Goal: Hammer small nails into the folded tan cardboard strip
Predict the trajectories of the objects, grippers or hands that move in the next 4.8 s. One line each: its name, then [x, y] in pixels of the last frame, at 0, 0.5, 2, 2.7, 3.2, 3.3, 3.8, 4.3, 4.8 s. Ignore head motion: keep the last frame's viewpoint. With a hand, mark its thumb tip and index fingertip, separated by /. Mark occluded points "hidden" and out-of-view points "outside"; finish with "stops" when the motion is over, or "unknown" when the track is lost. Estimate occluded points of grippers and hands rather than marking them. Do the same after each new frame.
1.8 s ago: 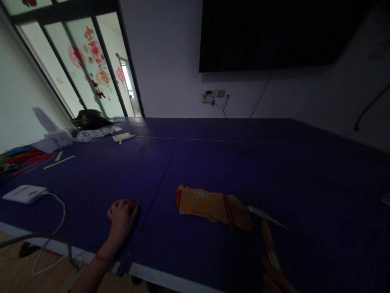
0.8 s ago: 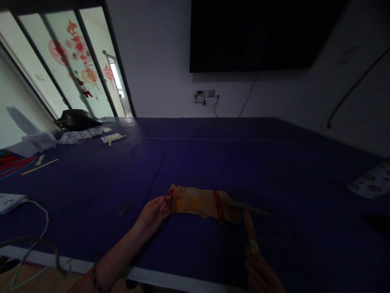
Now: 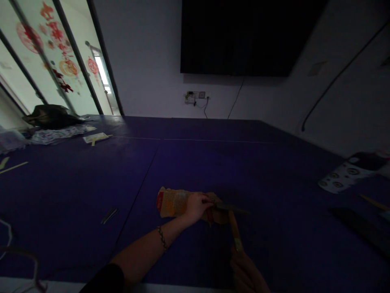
hammer with wooden handle: [234, 225] [234, 227] [234, 227] [232, 214] [219, 215] [220, 214] [218, 213] [236, 210] [244, 223]
left hand: [212, 204]/[213, 204] [211, 204]/[211, 205] [208, 204]/[208, 206] [208, 205]/[208, 206] [209, 205]/[209, 205] [209, 205]/[209, 205] [208, 205]/[209, 204] [211, 206]/[211, 204] [211, 207]/[207, 193]
right hand: [234, 258]/[232, 258] [234, 258]/[232, 260] [233, 258]/[230, 256] [231, 246]/[233, 241] [217, 240]/[217, 249] [217, 240]/[216, 248] [217, 239]/[214, 245] [232, 235]/[226, 233] [239, 243]/[237, 249]

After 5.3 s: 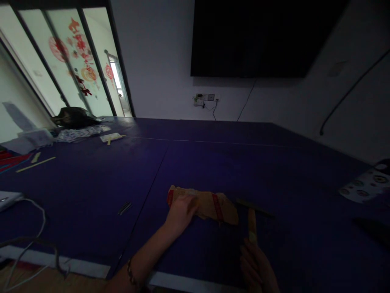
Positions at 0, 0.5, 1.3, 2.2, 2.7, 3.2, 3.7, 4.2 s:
hammer with wooden handle: [252, 225] [251, 225] [250, 225] [243, 222] [240, 221] stops
small metal nail: hidden hidden hidden [206, 195] [216, 204] stops
left hand: [195, 208]/[196, 198] [127, 223]/[132, 215] [122, 224]/[133, 216] [207, 196]/[207, 198] [216, 206]/[216, 205] [215, 204]/[215, 203] [214, 205]/[215, 204] [215, 205]/[214, 206]
right hand: [248, 244]/[249, 255] [245, 244]/[249, 255] [245, 244]/[246, 254] [236, 239]/[237, 249] stops

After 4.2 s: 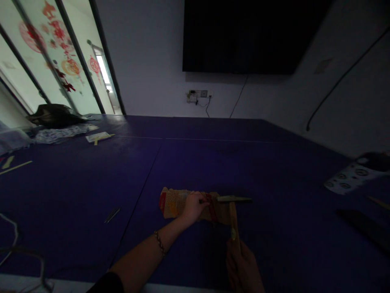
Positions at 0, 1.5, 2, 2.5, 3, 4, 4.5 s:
hammer with wooden handle: [233, 220] [224, 210] [219, 215] [246, 210] [249, 217] [246, 216] [245, 217]
left hand: [209, 205]/[208, 206] [210, 205]/[209, 205] [209, 204]/[208, 204] [209, 205]/[210, 204] [210, 208]/[207, 188] [123, 229]/[119, 218] [115, 234]/[124, 221]
right hand: [227, 239]/[229, 249] [223, 242]/[221, 245] [219, 244]/[220, 248] [238, 232]/[237, 235] [238, 232]/[241, 242] [235, 234]/[238, 243] [235, 233]/[238, 246]

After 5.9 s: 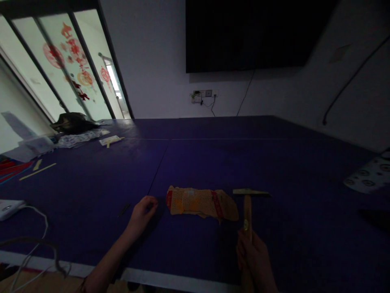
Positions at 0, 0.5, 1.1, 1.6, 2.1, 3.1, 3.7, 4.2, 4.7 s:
hammer with wooden handle: [247, 212] [243, 211] [242, 211] [242, 211] [242, 211] [219, 213] [220, 208] [244, 205] [255, 224]
small metal nail: [156, 204] [209, 195] [211, 199] [210, 199] [211, 199] [210, 201] [211, 200] [211, 202] hidden
left hand: [157, 206]/[158, 208] [208, 197]/[208, 197] [211, 199]/[211, 200] [211, 200]/[212, 201] [210, 201]/[212, 202] [210, 202]/[211, 204] [211, 202]/[211, 202] [211, 203]/[211, 202] [209, 204]/[206, 190]
right hand: [237, 229]/[242, 241] [235, 229]/[239, 239] [235, 229]/[238, 239] [234, 228]/[238, 239] [234, 228]/[237, 239] [222, 239]/[223, 247] [220, 236]/[221, 244] [237, 233]/[238, 233] [244, 245]/[246, 257]

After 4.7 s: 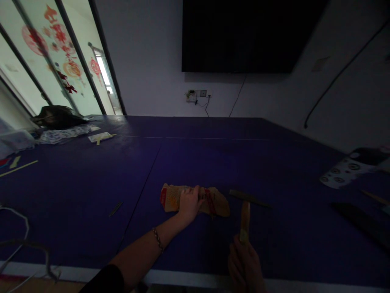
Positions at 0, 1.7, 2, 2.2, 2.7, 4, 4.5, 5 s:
hammer with wooden handle: [245, 219] [236, 216] stops
small metal nail: hidden hidden hidden hidden hidden hidden [164, 219] [180, 196]
left hand: [203, 201]/[200, 188] [123, 219]/[124, 213] [113, 219]/[122, 211] [115, 216]/[124, 209] [137, 229]/[138, 217] unknown
right hand: [235, 239]/[237, 250] [229, 241]/[230, 245] [228, 241]/[229, 245] [228, 240]/[229, 244] [228, 241]/[228, 248] [228, 238]/[229, 245] stops

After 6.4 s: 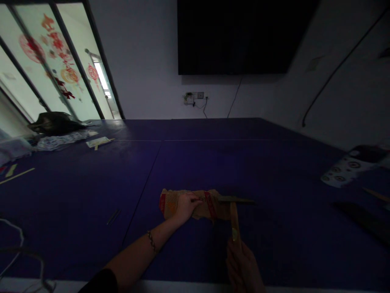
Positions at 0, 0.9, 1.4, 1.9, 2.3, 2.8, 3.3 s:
hammer with wooden handle: [234, 220] [234, 220] [234, 221] [220, 215] [209, 209] [209, 213] [233, 205]

